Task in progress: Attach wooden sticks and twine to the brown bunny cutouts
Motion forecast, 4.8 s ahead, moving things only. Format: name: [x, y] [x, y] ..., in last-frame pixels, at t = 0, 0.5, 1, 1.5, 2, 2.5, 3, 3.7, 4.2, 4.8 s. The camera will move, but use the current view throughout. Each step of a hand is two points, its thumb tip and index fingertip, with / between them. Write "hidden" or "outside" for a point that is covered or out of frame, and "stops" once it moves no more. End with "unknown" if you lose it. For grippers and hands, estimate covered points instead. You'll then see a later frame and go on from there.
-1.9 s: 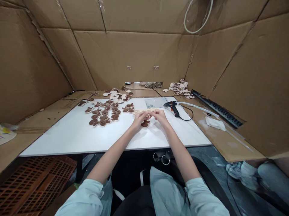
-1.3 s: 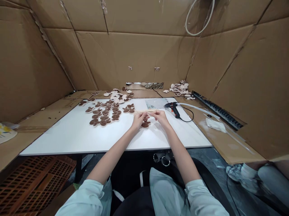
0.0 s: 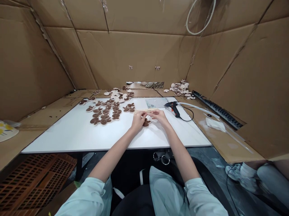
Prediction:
right hand: [149, 114]/[151, 114] [149, 114]/[152, 111] [149, 114]/[153, 111] [149, 113]/[153, 111] [149, 114]/[153, 111] [149, 115]/[152, 112] [149, 114]/[152, 111] [151, 110]/[152, 107] [149, 113]/[150, 113] [150, 113]/[150, 114]

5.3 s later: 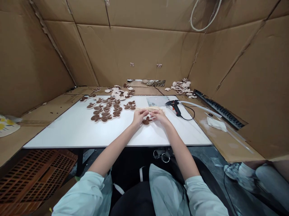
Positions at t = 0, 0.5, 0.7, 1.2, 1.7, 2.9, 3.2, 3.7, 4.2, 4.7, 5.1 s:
brown bunny cutout: [147, 121] [147, 121] [146, 121] [149, 116] [153, 115] [162, 116] [151, 116] [150, 118] [150, 115] stops
hot glue gun: [174, 106] [174, 106] [173, 105] [170, 106] [172, 106] [173, 105] [172, 105] [165, 109] stops
left hand: [149, 111]/[149, 113] [146, 110]/[146, 112] [146, 118]/[148, 120] [149, 124]/[151, 124] [150, 119]/[152, 120] [157, 119]/[161, 117] [153, 116]/[152, 117] [152, 126]/[154, 123] [151, 124]/[152, 120] stops
right hand: [148, 114]/[150, 115] [174, 110]/[181, 107] [173, 110]/[174, 109] [165, 111]/[169, 111] [166, 110]/[171, 110] [167, 110]/[170, 111] [166, 110]/[170, 111] [164, 115]/[166, 113] stops

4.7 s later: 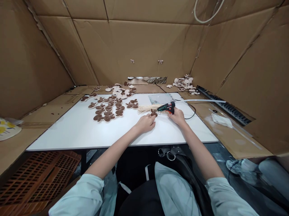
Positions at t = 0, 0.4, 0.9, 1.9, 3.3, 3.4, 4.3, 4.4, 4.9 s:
brown bunny cutout: [154, 113] [153, 113] [153, 113] [154, 113] [152, 114] [152, 114] [150, 110] [151, 108] [156, 107]
hot glue gun: [168, 108] [168, 108] [168, 108] [179, 102] [176, 103] stops
piece of pale twine: hidden hidden hidden hidden [150, 110] [150, 110] [161, 106] [161, 105] [158, 107]
left hand: [154, 122]/[155, 118] [154, 122]/[155, 118] [154, 121]/[155, 119] [153, 121]/[155, 118] [149, 110]/[150, 110] [150, 111]/[150, 111] [152, 111]/[150, 111] [152, 109]/[151, 108] [156, 110]/[155, 106]
right hand: [169, 114]/[170, 111] [169, 114]/[170, 110] [169, 114]/[170, 110] [178, 105]/[180, 104] [151, 110]/[151, 110] [151, 110]/[151, 111] [162, 104]/[163, 103] [163, 104]/[164, 103] [160, 106]/[160, 106]

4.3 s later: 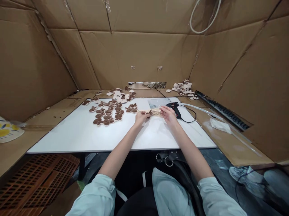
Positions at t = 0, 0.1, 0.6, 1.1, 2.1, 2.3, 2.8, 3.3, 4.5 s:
brown bunny cutout: [149, 113] [150, 112] [154, 111] stops
piece of pale twine: [160, 110] [160, 109] [156, 111] stops
left hand: [151, 115]/[149, 115] [151, 113]/[150, 112] [154, 114]/[154, 110] [157, 113]/[155, 111] [155, 111]/[153, 113] [155, 112]/[154, 113] [156, 114]/[153, 113] [153, 112]/[154, 112] [155, 110]/[155, 112]
right hand: [161, 108]/[161, 107] [161, 108]/[162, 107] [159, 110]/[158, 110] [158, 112]/[160, 111] [156, 112]/[159, 112] [157, 110]/[158, 110] [157, 111]/[157, 111] [157, 110]/[158, 110] [156, 112]/[156, 115]

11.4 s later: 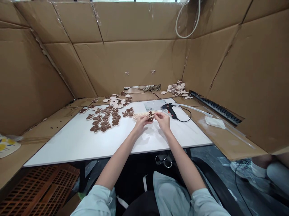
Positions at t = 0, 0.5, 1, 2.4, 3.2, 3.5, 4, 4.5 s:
right hand: [154, 114]/[153, 114] [154, 115]/[153, 115] [154, 115]/[153, 115] [152, 113]/[154, 107] [150, 117]/[148, 112] [151, 117]/[148, 113] stops

